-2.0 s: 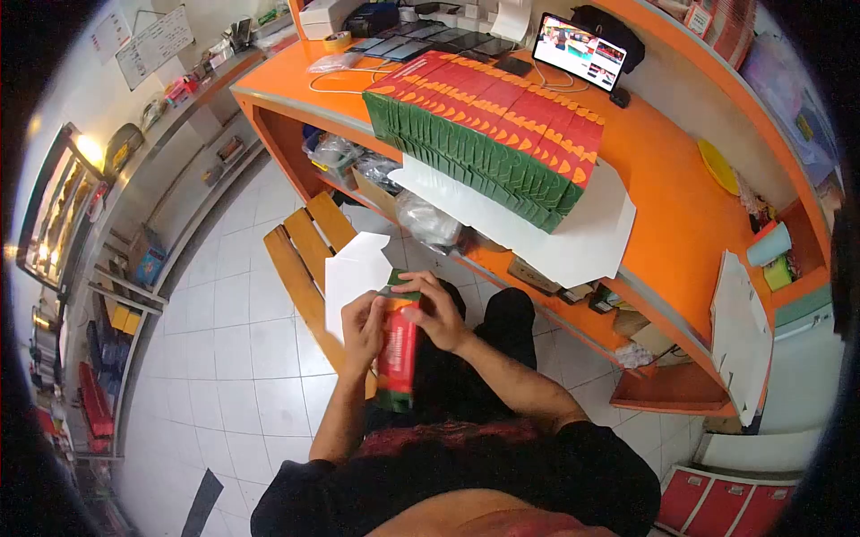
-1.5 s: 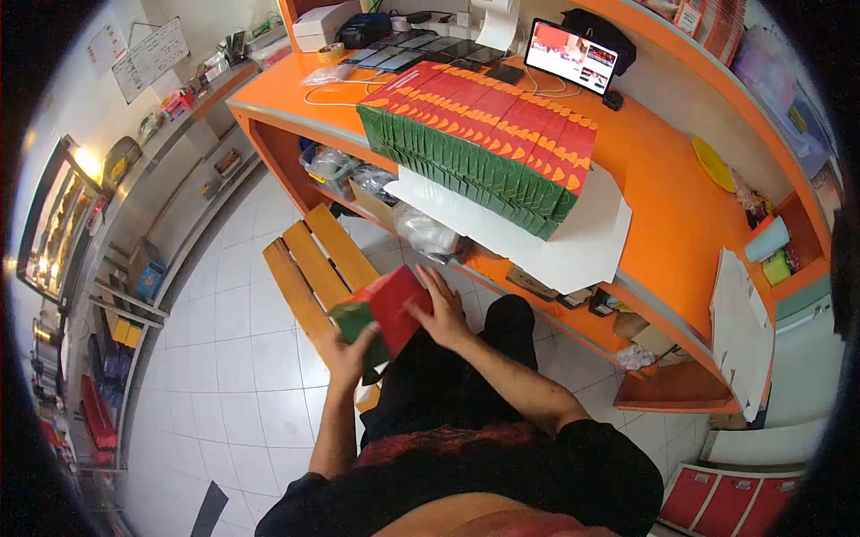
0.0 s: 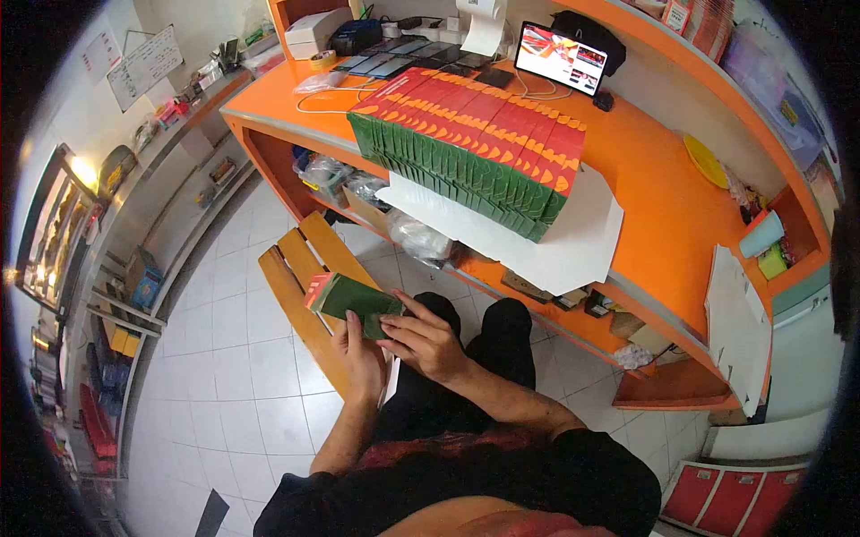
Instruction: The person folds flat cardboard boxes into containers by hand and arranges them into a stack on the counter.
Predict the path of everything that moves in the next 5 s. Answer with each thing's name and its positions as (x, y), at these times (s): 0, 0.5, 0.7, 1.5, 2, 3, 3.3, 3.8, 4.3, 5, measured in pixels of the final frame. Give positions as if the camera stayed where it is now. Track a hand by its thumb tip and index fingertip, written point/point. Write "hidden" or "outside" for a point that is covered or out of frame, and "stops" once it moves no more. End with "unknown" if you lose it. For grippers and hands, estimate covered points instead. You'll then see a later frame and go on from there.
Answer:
red and green cardboard box: (355, 306) (350, 314) (341, 318) (362, 331) (363, 326) (437, 327) (430, 378) (424, 393) (717, 268) (589, 184)
left hand: (345, 314)/(363, 305) (379, 323)/(382, 312) (389, 330)/(387, 317) (404, 337)/(402, 317) (408, 336)/(405, 314) (419, 366)/(421, 366) (404, 376)/(407, 382) (392, 384)/(377, 351) (519, 203)/(508, 133) (568, 182)/(553, 138)
right hand: (386, 341)/(388, 326) (398, 338)/(396, 322) (399, 339)/(397, 321) (407, 330)/(404, 319) (409, 341)/(408, 329) (418, 362)/(418, 354) (418, 373)/(411, 339) (455, 367)/(438, 352) (677, 375)/(674, 328) (570, 223)/(575, 224)

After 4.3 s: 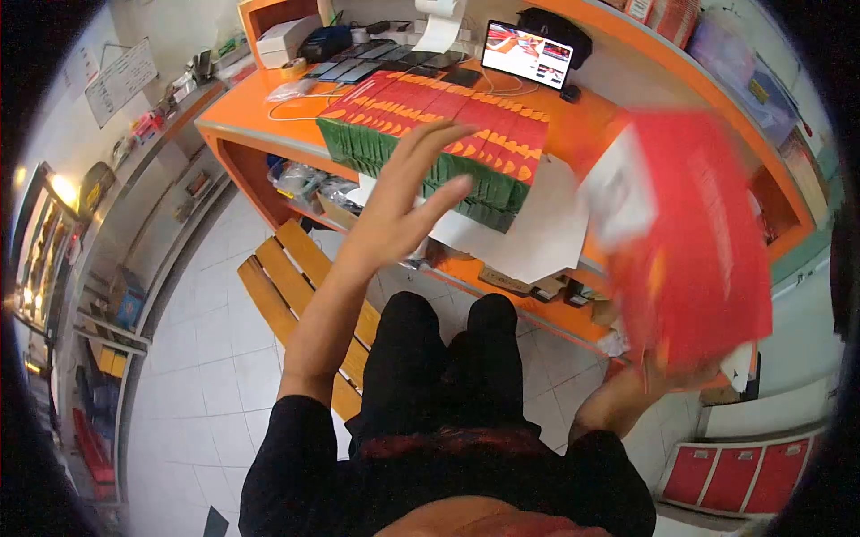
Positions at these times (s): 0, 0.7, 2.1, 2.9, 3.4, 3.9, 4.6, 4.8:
red and green cardboard box: (683, 239) (554, 172) (552, 168) (547, 170) (537, 166) (547, 169) hidden hidden
red and green cardboard box: (719, 302) (719, 302) (719, 302) (719, 302) (719, 302) (726, 304) (729, 298) (734, 272)
left hand: (476, 189)/(465, 125) (531, 171)/(515, 130) (530, 176)/(516, 127) unknown
right hand: (651, 347)/(643, 302) (536, 212)/(542, 212) (576, 181)/(584, 148) (534, 146)/(537, 137) (544, 120)/(537, 119) (686, 287)/(708, 268) (751, 293)/(754, 284) (745, 275)/(746, 273)

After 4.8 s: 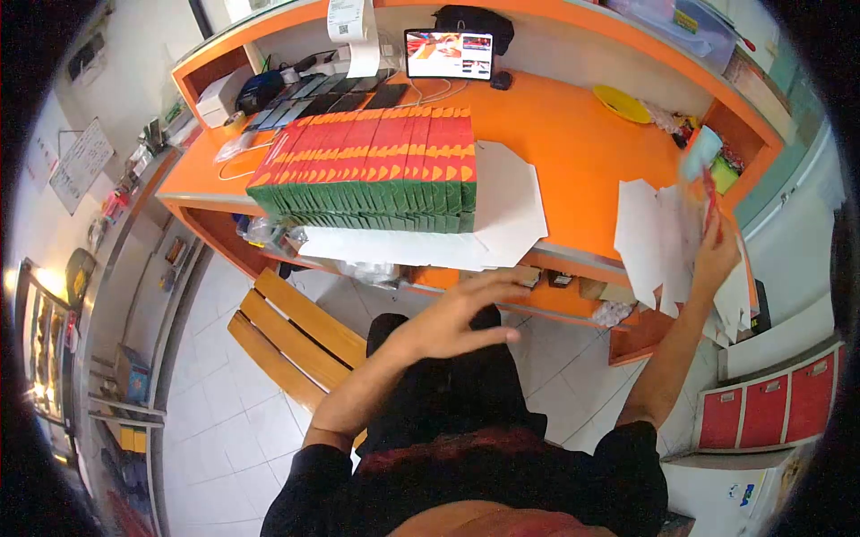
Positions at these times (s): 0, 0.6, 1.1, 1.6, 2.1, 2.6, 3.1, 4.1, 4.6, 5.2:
red and green cardboard box: (704, 215) (772, 219) (789, 224) (559, 320) (312, 388) (289, 351) (272, 374) (299, 390) (287, 389) (294, 381)
left hand: (517, 341)/(527, 293) (547, 347)/(557, 304) (547, 349)/(561, 312) (537, 391)/(558, 328) (307, 406)/(302, 381) (252, 391)/(269, 367) (293, 378)/(295, 357) (349, 357)/(334, 343) (347, 351)/(332, 336) (351, 358)/(338, 339)
right hand: (715, 215)/(717, 212) (785, 249)/(787, 245) (816, 273)/(816, 275) (522, 422)/(522, 373) (381, 366)/(369, 337) (340, 415)/(298, 408) (356, 379)/(332, 362) (349, 371)/(330, 357) (349, 365)/(344, 352) (357, 361)/(344, 335)

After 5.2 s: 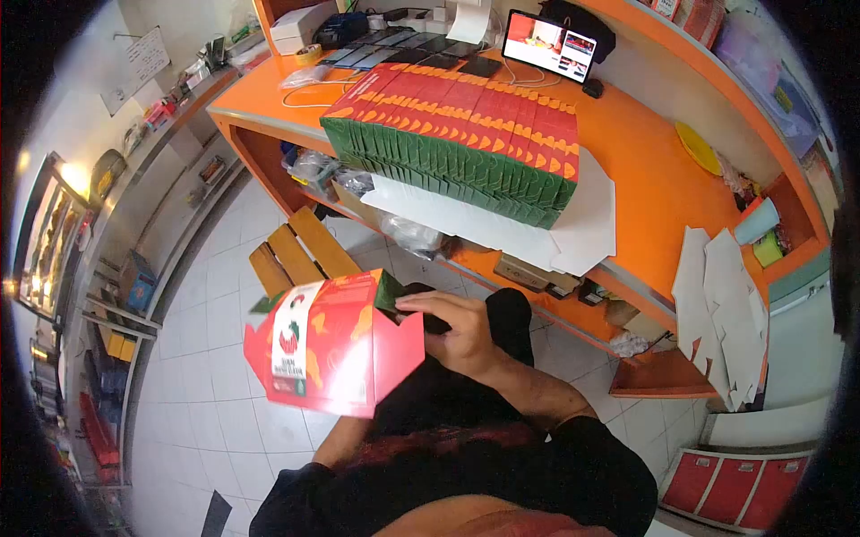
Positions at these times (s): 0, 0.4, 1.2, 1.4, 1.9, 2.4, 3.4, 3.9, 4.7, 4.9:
red and green cardboard box: (333, 341) (344, 340) (362, 321) (381, 341) (382, 342) (406, 327) (377, 327) (388, 303) (369, 299) (362, 289)
left hand: (391, 326)/(383, 302) (397, 334)/(389, 310) (381, 326)/(382, 311) (387, 327)/(391, 324) (390, 323)/(385, 299) (409, 368)/(411, 350) (430, 361)/(395, 313) (344, 314)/(362, 303) (390, 318)/(374, 286) (371, 310)/(361, 283)
right hand: (407, 334)/(403, 303) (403, 336)/(401, 321) (392, 319)/(387, 308) (392, 341)/(389, 314) (411, 328)/(396, 303) (429, 261)/(412, 279) (409, 325)/(401, 302) (387, 374)/(369, 354) (410, 306)/(413, 292) (401, 321)/(398, 298)

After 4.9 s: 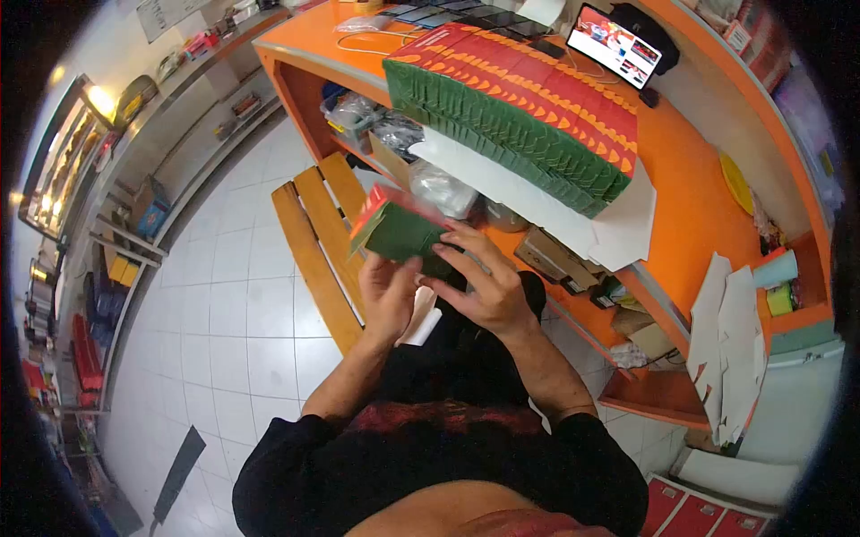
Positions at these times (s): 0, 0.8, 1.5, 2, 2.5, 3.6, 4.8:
red and green cardboard box: (400, 236) (405, 254) (397, 263) (406, 270) (457, 289) (447, 368) (659, 215)
left hand: (405, 261)/(400, 231) (386, 260)/(402, 254) (438, 291)/(435, 266) (447, 291)/(452, 274) (450, 333)/(456, 326) (387, 357)/(412, 344) (610, 164)/(597, 116)
right hand: (434, 277)/(438, 252) (437, 294)/(436, 275) (443, 289)/(435, 275) (458, 293)/(460, 280) (456, 309)/(454, 295) (477, 360)/(469, 339) (662, 267)/(661, 247)

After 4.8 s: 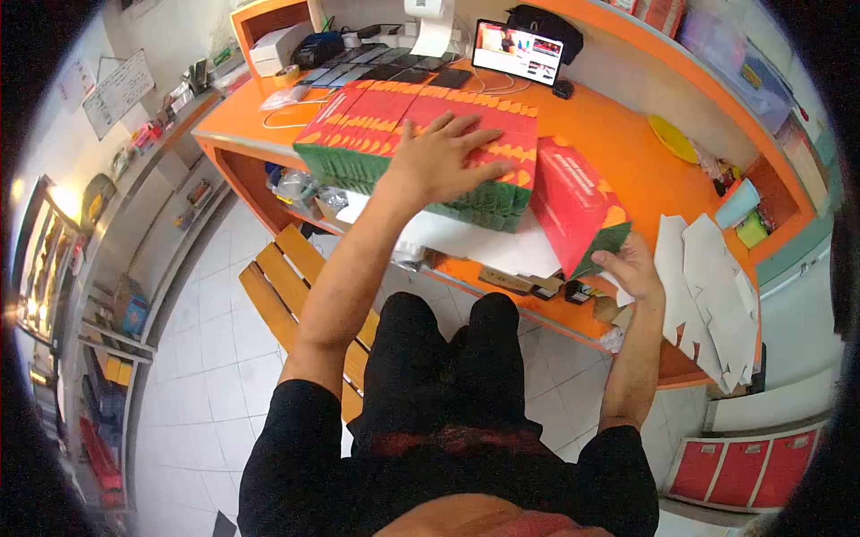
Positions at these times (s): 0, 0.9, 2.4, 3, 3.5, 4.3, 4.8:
red and green cardboard box: (578, 204) (548, 172) (548, 170) (551, 174) (550, 176) (546, 172) (533, 170)
left hand: (509, 175)/(491, 133) (497, 214)/(492, 134) (500, 204)/(489, 131) (499, 214)/(496, 137) (506, 207)/(493, 139) stops
right hand: (595, 251)/(589, 233) (530, 208)/(529, 197) (526, 219)/(525, 211) (537, 216)/(534, 207) (533, 204)/(540, 185) (532, 206)/(564, 155) (521, 232)/(529, 211)

